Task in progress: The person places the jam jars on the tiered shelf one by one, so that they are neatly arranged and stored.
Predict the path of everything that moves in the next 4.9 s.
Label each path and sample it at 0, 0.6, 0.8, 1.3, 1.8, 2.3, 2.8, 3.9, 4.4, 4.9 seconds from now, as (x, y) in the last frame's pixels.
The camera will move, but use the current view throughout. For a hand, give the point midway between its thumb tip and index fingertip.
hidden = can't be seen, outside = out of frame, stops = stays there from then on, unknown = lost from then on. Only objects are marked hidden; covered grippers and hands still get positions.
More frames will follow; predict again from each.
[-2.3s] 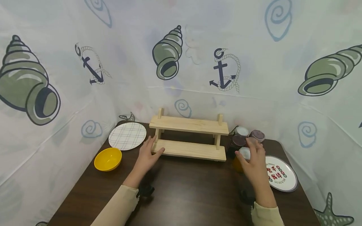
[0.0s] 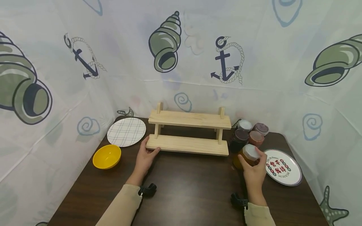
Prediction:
yellow jam jar: (247, 157) (239, 151) (231, 146) (213, 129) (192, 119) (184, 115) (180, 113) (172, 109) stops
right hand: (243, 151) (235, 146) (228, 140) (209, 123) (186, 112) (178, 109) (175, 108) (168, 108) stops

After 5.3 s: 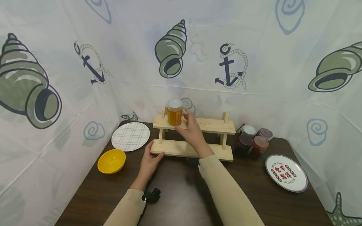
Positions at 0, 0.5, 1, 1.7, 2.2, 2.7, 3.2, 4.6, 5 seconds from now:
red jam jar: (259, 147) (259, 147) (259, 147) (259, 147) (259, 147) (259, 144) (259, 144) (269, 139) (266, 135)
right hand: (175, 117) (198, 122) (225, 125) (261, 131) (257, 139) (253, 142) (253, 142) (264, 132) (260, 130)

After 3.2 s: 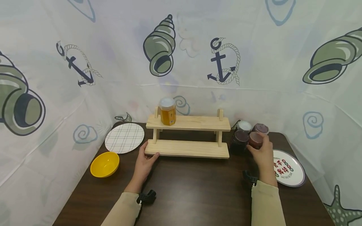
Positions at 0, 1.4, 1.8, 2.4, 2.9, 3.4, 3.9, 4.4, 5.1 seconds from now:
red jam jar: (255, 141) (263, 136) (260, 132) (226, 130) (204, 121) (195, 116) (193, 115) stops
right hand: (249, 139) (258, 129) (254, 126) (221, 125) (198, 115) (188, 110) (185, 109) (187, 112) (188, 114)

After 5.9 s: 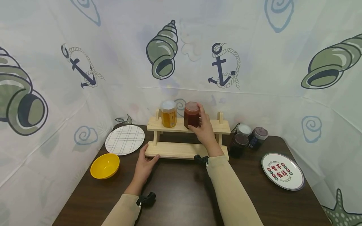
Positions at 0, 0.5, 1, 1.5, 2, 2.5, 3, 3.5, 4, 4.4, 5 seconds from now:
right hand: (188, 115) (188, 115) (189, 119) (212, 124) (237, 133) (237, 141) (234, 143) (234, 144) (234, 143) (232, 144) (238, 143)

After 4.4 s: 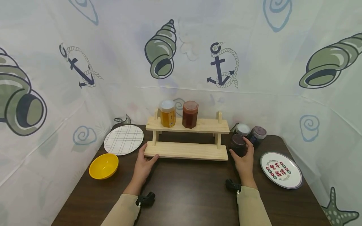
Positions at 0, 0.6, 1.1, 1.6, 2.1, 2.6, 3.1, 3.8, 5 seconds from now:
near-black jam jar: (238, 145) (242, 144) (244, 144) (239, 136) (225, 123) (217, 120) (214, 117) stops
right hand: (231, 143) (237, 142) (239, 141) (235, 133) (222, 122) (213, 116) (210, 115) (209, 115) (213, 119)

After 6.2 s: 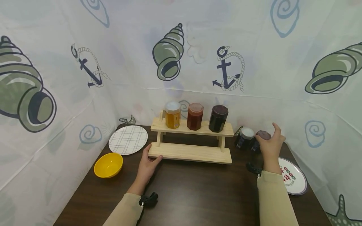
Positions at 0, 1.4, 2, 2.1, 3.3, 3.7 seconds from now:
purple jam jar: (260, 140) (258, 140) (259, 142) (261, 141) (257, 136) (242, 133)
right hand: (260, 129) (254, 136) (256, 138) (257, 137) (255, 129) (238, 129)

